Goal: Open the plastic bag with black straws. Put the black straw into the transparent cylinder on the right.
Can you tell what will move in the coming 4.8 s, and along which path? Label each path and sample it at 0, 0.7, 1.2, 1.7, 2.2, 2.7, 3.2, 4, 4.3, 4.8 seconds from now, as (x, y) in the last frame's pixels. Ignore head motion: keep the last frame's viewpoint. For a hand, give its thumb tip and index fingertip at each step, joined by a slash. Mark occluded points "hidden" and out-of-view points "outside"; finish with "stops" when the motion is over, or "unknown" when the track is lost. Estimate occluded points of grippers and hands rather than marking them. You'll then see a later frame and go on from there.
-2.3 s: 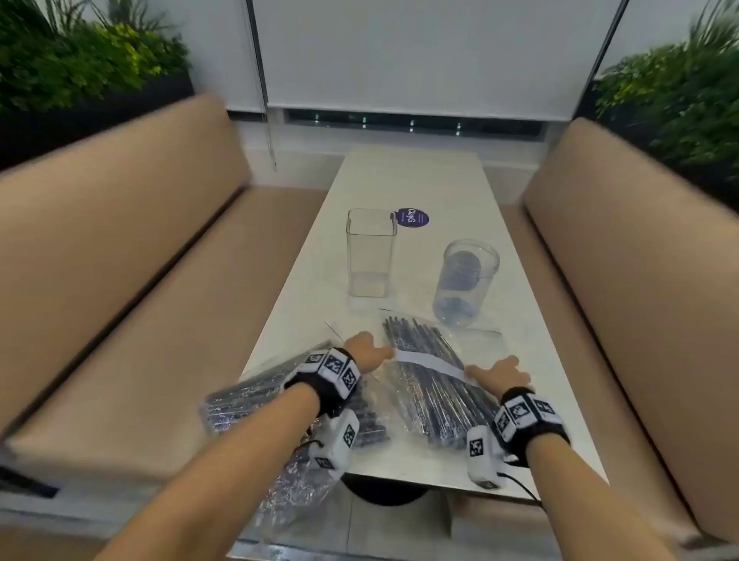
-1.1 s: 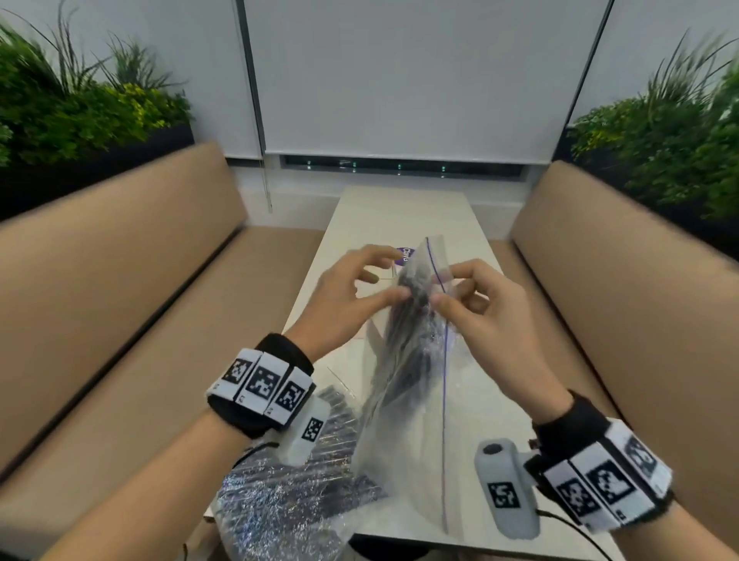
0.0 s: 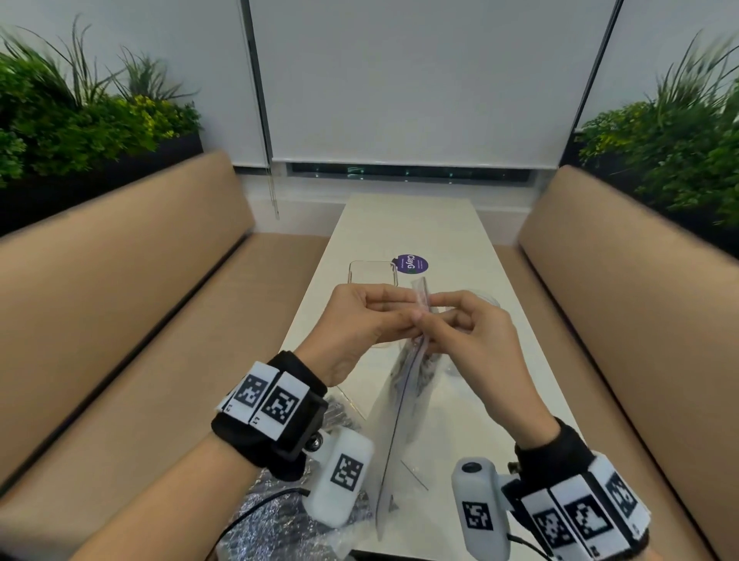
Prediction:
clear zip bag for thin black straws: (404, 399) (412, 396) (418, 381) (420, 386) (436, 347) (442, 369) (441, 421) (442, 372) (424, 377) (410, 389)
left hand: (421, 318)/(422, 303) (423, 310)/(418, 302) (396, 330)/(441, 278) (398, 323)/(442, 303) (370, 348)/(389, 284) (394, 383)/(402, 286) (437, 433)/(469, 334) (434, 334)/(438, 316) (385, 333)/(381, 325) (376, 395)/(379, 322)
right hand: (417, 312)/(422, 302) (449, 307)/(448, 325) (458, 309)/(467, 299) (444, 314)/(448, 306) (498, 334)/(490, 336) (521, 344)/(522, 340) (452, 343)/(449, 333) (487, 350)/(480, 357) (467, 347)/(457, 354) (445, 326)/(412, 351)

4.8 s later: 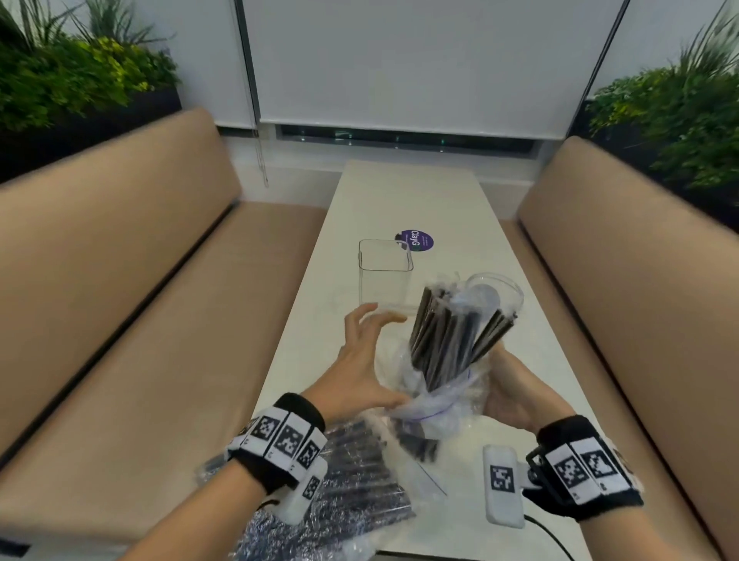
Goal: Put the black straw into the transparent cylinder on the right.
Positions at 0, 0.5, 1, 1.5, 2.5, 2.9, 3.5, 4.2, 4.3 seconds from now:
clear zip bag for thin black straws: (439, 387) (438, 375) (476, 401) (524, 400) (496, 384) (485, 380) (462, 382) (452, 391) (454, 391)
bunch of thin black straws: hidden hidden hidden hidden (579, 312) (580, 288) (666, 193) (513, 294) (513, 294)
left hand: (404, 397)/(406, 316) (449, 372)/(415, 313) (480, 390)/(455, 350) (533, 381)/(486, 329) (490, 379)/(456, 330) (472, 369)/(443, 320) (456, 367)/(413, 323) (457, 375)/(391, 328) (466, 373)/(394, 325)
right hand: (476, 319)/(435, 343) (511, 340)/(505, 315) (502, 364)/(497, 343) (515, 318)/(513, 318) (551, 288)/(543, 282) (545, 265)/(555, 247) (636, 145)/(641, 137) (524, 231)/(558, 221) (565, 210)/(590, 196)

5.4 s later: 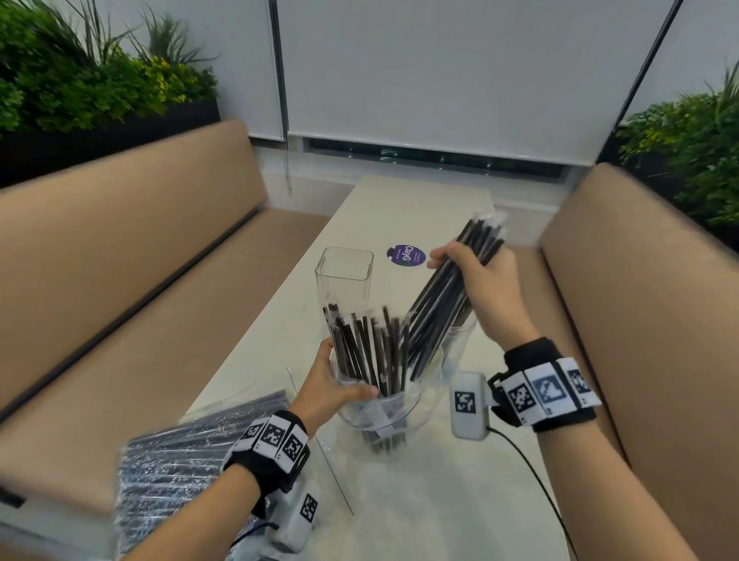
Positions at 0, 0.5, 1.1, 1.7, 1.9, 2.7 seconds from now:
clear zip bag for thin black straws: (383, 411) (380, 412) (375, 420) (377, 419) (376, 424) (394, 445)
bunch of thin black straws: (453, 291) (516, 180) (456, 303) hidden hidden hidden
bunch of thin black straws: hidden (365, 368) (360, 372) (360, 368) (363, 367) (383, 366)
left hand: (385, 392)/(344, 335) (382, 397)/(342, 335) (378, 401)/(329, 342) (375, 397)/(333, 342) (375, 400)/(339, 341) (401, 422)/(391, 357)
right hand: (448, 247)/(436, 259) (514, 124)/(506, 135) (442, 279)/(453, 274) (455, 273)/(458, 259) (380, 361)/(398, 332) (354, 371)/(373, 346)

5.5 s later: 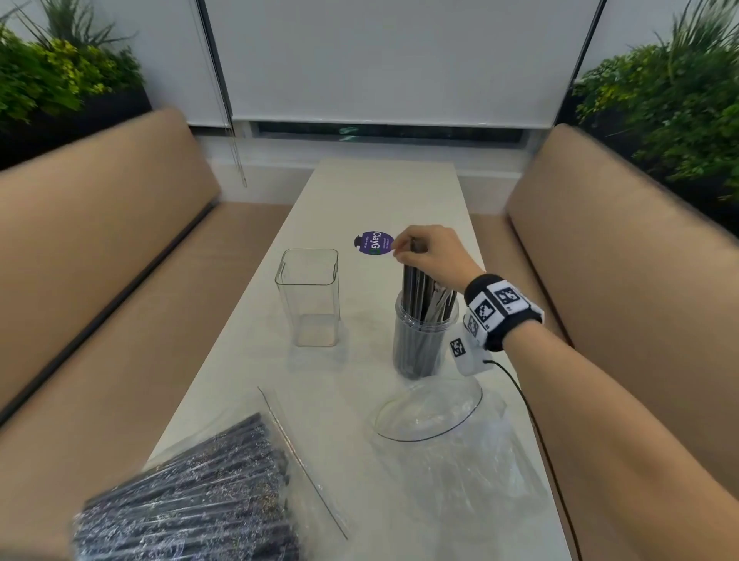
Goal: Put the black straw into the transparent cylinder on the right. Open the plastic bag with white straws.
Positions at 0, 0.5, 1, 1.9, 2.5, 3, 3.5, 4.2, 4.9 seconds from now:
clear zip bag for thick wrapped straws: (202, 492) (202, 492) (202, 492) (202, 492) (202, 492) (202, 492) (163, 488) (11, 464) outside
bunch of thin black straws: hidden (424, 304) hidden hidden (438, 289) stops

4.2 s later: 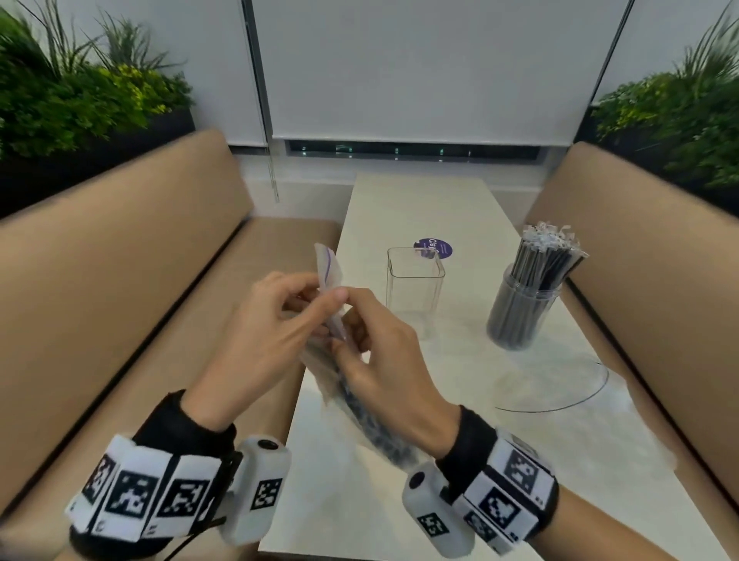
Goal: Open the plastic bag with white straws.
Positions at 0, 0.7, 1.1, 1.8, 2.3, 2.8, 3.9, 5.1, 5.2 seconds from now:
clear zip bag for thick wrapped straws: (356, 393) (315, 410) (310, 438) (290, 448) (313, 387) (333, 400) (347, 401) (374, 403) (380, 391)
left hand: (348, 285)/(349, 299) (321, 307)/(328, 312) (318, 323)/(327, 331) (300, 313)/(299, 316) (224, 369)/(282, 346) (245, 350)/(295, 306) (327, 441)/(320, 317) (377, 432)/(367, 354) (373, 398)/(360, 350)
right hand: (333, 341)/(323, 303) (318, 292)/(326, 318) (325, 320)/(333, 337) (345, 323)/(353, 340) (402, 340)/(396, 333) (417, 347)/(421, 375) (386, 356)/(375, 354) (381, 332)/(372, 340) (419, 309)/(398, 318)

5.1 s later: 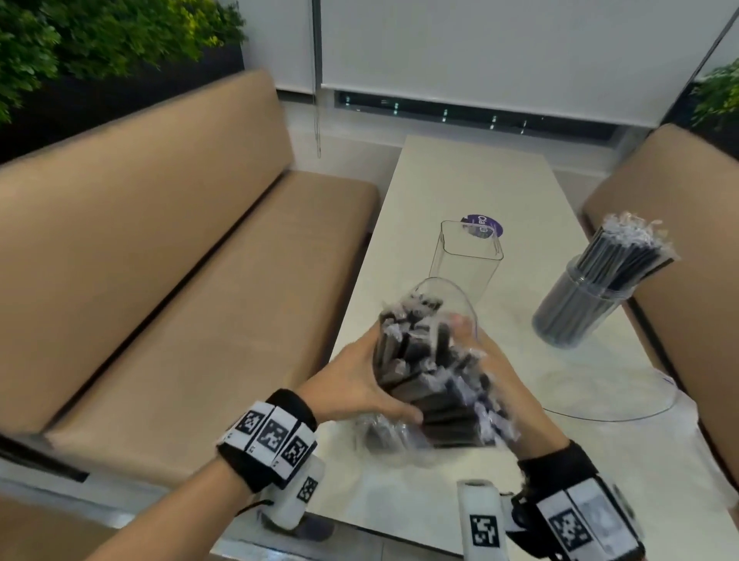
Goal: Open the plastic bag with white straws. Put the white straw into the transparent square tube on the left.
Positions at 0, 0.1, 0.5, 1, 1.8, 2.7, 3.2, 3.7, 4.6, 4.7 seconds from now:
clear zip bag for thick wrapped straws: (421, 387) (429, 376) (437, 348) (440, 370) (394, 316) (397, 325) (398, 330) (395, 344) (402, 337) (402, 333)
bunch of thick wrapped straws: hidden hidden hidden hidden (457, 272) (615, 90) (528, 173) stops
bunch of thick wrapped straws: hidden hidden hidden hidden hidden hidden hidden (440, 295) (495, 239) (507, 226)
left hand: (420, 417)/(415, 333) (418, 381)/(410, 328) (428, 320)/(377, 293) (438, 351)/(385, 300) (421, 332)/(403, 309) (416, 338)/(407, 317) (414, 340)/(412, 319) (413, 357)/(401, 310) (420, 356)/(407, 310) (421, 349)/(413, 313)
right hand: (442, 314)/(424, 320) (483, 294)/(457, 300) (467, 310)/(460, 293) (438, 363)/(445, 312) (421, 298)/(441, 266) (548, 118)/(563, 111) (515, 168)/(531, 153) (420, 288)/(426, 272) (493, 198)/(484, 207) (506, 178)/(499, 181)

